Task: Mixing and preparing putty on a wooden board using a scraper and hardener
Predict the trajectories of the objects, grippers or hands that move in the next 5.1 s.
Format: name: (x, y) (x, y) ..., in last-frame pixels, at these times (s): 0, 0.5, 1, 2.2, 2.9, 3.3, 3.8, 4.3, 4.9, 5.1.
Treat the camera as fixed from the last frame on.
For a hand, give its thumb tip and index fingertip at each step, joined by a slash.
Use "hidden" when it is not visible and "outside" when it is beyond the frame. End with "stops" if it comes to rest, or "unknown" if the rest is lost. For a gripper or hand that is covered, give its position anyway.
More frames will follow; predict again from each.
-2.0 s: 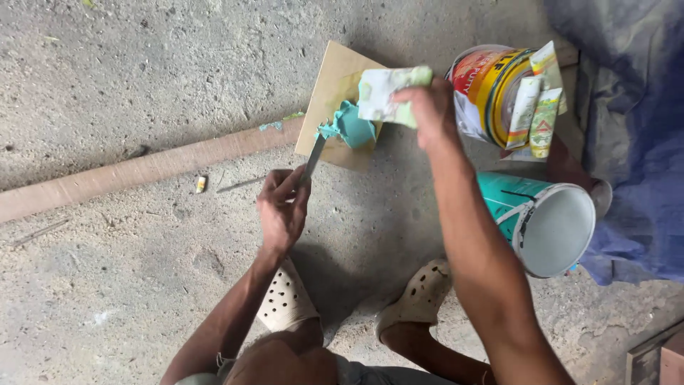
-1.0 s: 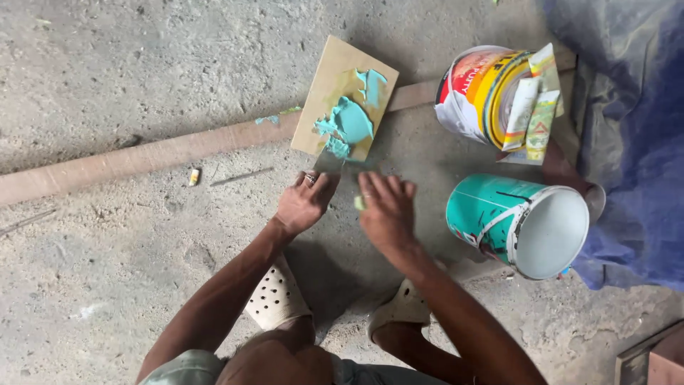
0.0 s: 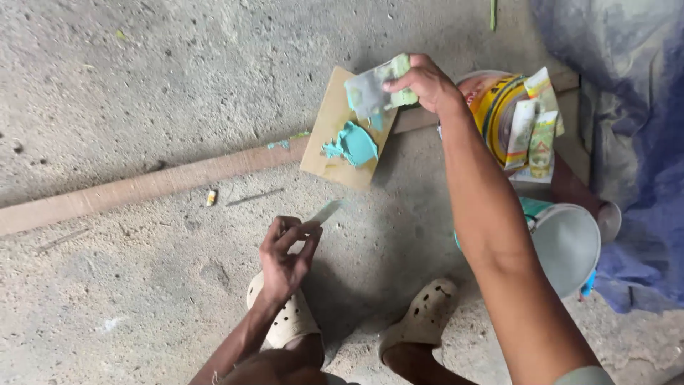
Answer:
wooden mixing board: (348, 129) (348, 129) (348, 129) (344, 112) (354, 151) stops
wide scraper with green handle: (381, 88) (388, 95) (402, 159) (376, 174) (444, 148) (440, 181) (497, 224) outside (479, 271) (455, 221)
small metal scraper blade: (321, 216) (320, 219) (289, 203) (314, 71) (262, 88) (270, 197) (301, 166) (450, 145) (467, 146) (472, 147)
white hardener tube with orange stripe: (520, 135) (520, 135) (520, 135) (520, 135) (520, 135) (520, 135) (520, 135) (520, 135) (520, 135) (512, 152)
left hand: (317, 234)/(317, 226) (316, 234)/(315, 225) (272, 211)/(274, 213) (292, 70)/(300, 77) (239, 89)/(243, 99) (256, 207)/(252, 208) (302, 181)/(292, 184) (464, 169)/(444, 162) (478, 157)/(515, 138) (509, 123)/(513, 123)
right hand: (390, 88)/(386, 77) (408, 89)/(398, 73) (404, 165)/(396, 157) (383, 177)/(382, 170) (437, 150)/(441, 144) (454, 201)/(437, 186) (508, 234)/(509, 229) outside (481, 290)/(491, 283) (454, 237)/(457, 227)

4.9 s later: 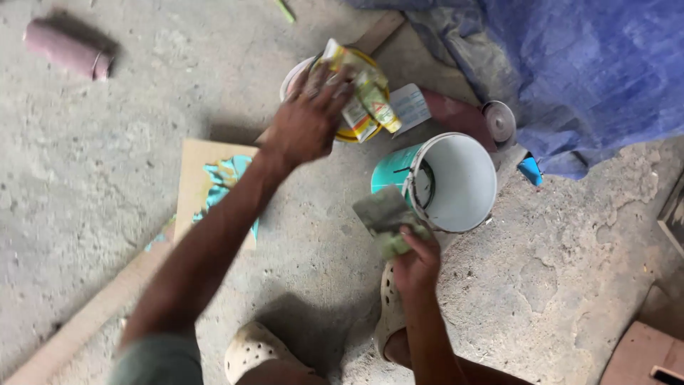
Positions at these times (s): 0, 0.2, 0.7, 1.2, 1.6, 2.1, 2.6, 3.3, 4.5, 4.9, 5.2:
wide scraper with green handle: (391, 221) (352, 187) (297, 161) (291, 154) (284, 164) (288, 170) stops
small metal scraper blade: (332, 113) (340, 109) (283, 130) stops
white hardener tube with orange stripe: (356, 115) (364, 95) (298, 63) (130, 209) (141, 226) (288, 221) (284, 232) (293, 191) (203, 176) (200, 176) (199, 165)
small white tube cap: hidden hidden hidden hidden hidden hidden hidden (257, 273) (242, 287) (242, 284) (242, 281)
left hand: (334, 119)/(351, 84) (346, 71)/(351, 69) (258, 92)/(255, 74) (136, 252)/(150, 232) (148, 259)/(167, 241) (248, 246)/(285, 235) (230, 242)/(273, 266) (244, 259)/(259, 291) (233, 274)/(255, 293) stops
right hand: (407, 235)/(411, 224) (361, 202)/(362, 190) (315, 173)/(296, 163) (314, 179)/(295, 170) (319, 184)/(281, 176) (296, 229)/(274, 213) (278, 236)/(270, 226) (297, 198)/(285, 180) (199, 180)/(205, 169) (195, 179)/(199, 171) (192, 167)/(202, 161)

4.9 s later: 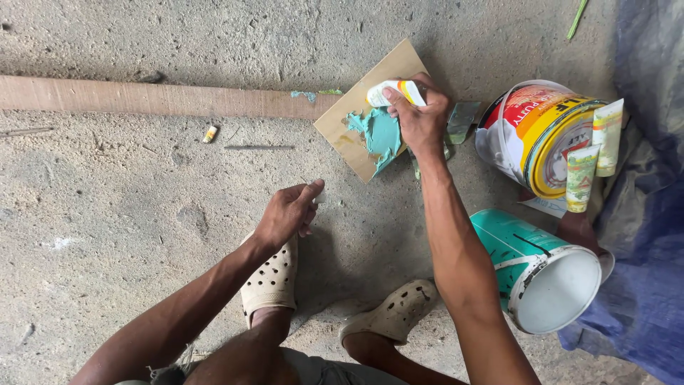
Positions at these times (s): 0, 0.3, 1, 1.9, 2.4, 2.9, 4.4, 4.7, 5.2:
white hardener tube with orange stripe: (397, 94) (407, 87) (428, 69) (490, 198) (444, 241) (420, 233) (621, 187) (586, 187) (586, 187)
small white tube cap: (317, 198) (320, 196) (325, 196) (371, 196) hidden hidden hidden hidden hidden
left hand: (323, 182)/(316, 211) (324, 181)/(317, 209) (325, 183)/(326, 208) (368, 210)/(371, 188) (359, 243)/(374, 220) (362, 252)/(395, 231) (350, 174)/(333, 168) (340, 145)/(338, 150) (335, 144)/(338, 146)
right hand: (384, 89)/(393, 88) (396, 81)/(405, 84) (416, 68)/(420, 70) (456, 185)/(455, 173) (411, 226)/(404, 208) (388, 224)/(381, 210) (569, 183)/(592, 196) (567, 192)/(600, 208) (398, 159)/(416, 170)

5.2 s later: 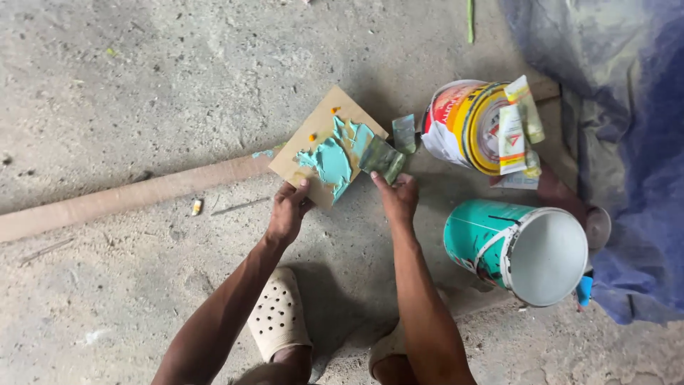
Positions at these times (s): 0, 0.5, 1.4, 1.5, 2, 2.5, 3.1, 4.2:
wooden mixing board: (328, 148) (348, 136) (129, 182) (152, 165) (261, 166) (287, 198) (280, 220) (291, 208)
wide scraper with green handle: (383, 159) (284, 110) (236, 149) (245, 138) (434, 184) (358, 218) (327, 236) (344, 242)
left hand: (306, 179)/(311, 180) (308, 173)/(319, 173) (119, 250)/(112, 235) (147, 240)/(139, 225) (215, 220)/(221, 214) (241, 235)/(249, 233) (252, 258)/(252, 265) (262, 243)/(265, 252)
right hand: (368, 172)/(391, 177) (376, 162)/(396, 147) (242, 139)/(243, 121) (265, 132)/(256, 117) (428, 181)/(427, 168) (379, 205)/(360, 186) (350, 226)/(317, 214) (360, 232)/(330, 221)

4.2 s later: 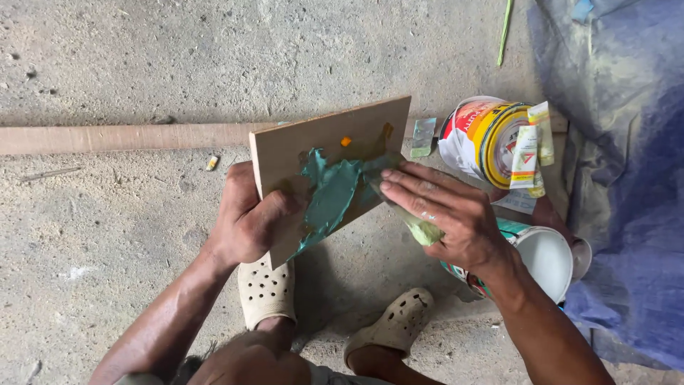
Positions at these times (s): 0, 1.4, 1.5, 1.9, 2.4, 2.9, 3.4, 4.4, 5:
wooden mixing board: (329, 176) (328, 160) (329, 163) (326, 157) (331, 167) (347, 168) (353, 139) (345, 149) (348, 150)
wide scraper with green handle: (402, 200) (367, 225) (353, 234) (350, 236) (388, 215) (422, 199) (395, 210) (385, 221) (397, 242)
left hand: (300, 200)/(298, 210) (303, 170)/(306, 198) (295, 162)/(304, 195) (293, 151)/(299, 182) (296, 171)/(297, 195) (327, 189)/(322, 207) (347, 164)/(344, 179) (313, 143)/(319, 157) (321, 162)/(332, 178)
right hand: (398, 206)/(374, 189) (378, 222)/(345, 204) (354, 235)/(329, 212) (361, 270)/(335, 236) (388, 231)/(374, 218) (425, 205)/(401, 188) (397, 229)/(402, 238) (377, 240)/(362, 207) (400, 289)/(381, 229)

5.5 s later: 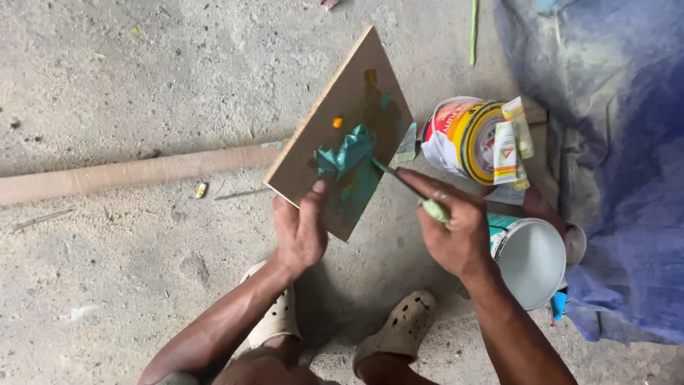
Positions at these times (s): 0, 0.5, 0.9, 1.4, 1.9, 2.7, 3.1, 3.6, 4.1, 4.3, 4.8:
wooden mixing board: (342, 137) (337, 134) (319, 132) (335, 145) (334, 151) (354, 157) (345, 160) (351, 150) (366, 134) (357, 139) (347, 158)
wide scraper with green handle: (411, 190) (383, 214) (416, 221) (367, 219) (440, 131) (389, 219) (380, 227) (420, 206) (404, 215) (396, 215) (406, 217)
left hand: (324, 182)/(333, 188) (327, 181)/(333, 185) (288, 151)/(296, 162) (284, 151)/(286, 157) (291, 164)/(297, 180) (315, 179)/(323, 207) (311, 177)/(320, 202) (328, 190)/(332, 203) (353, 195)/(342, 147) (353, 185)/(355, 169) (326, 150)/(332, 178)
right hand: (424, 203)/(407, 172) (396, 226)/(367, 204) (418, 219)/(401, 208) (379, 236)/(358, 218) (449, 132)/(427, 115) (404, 230)/(376, 196) (389, 248)/(364, 219) (429, 227)/(414, 206) (398, 230)/(404, 214) (400, 237)/(401, 235) (405, 227)/(393, 208)

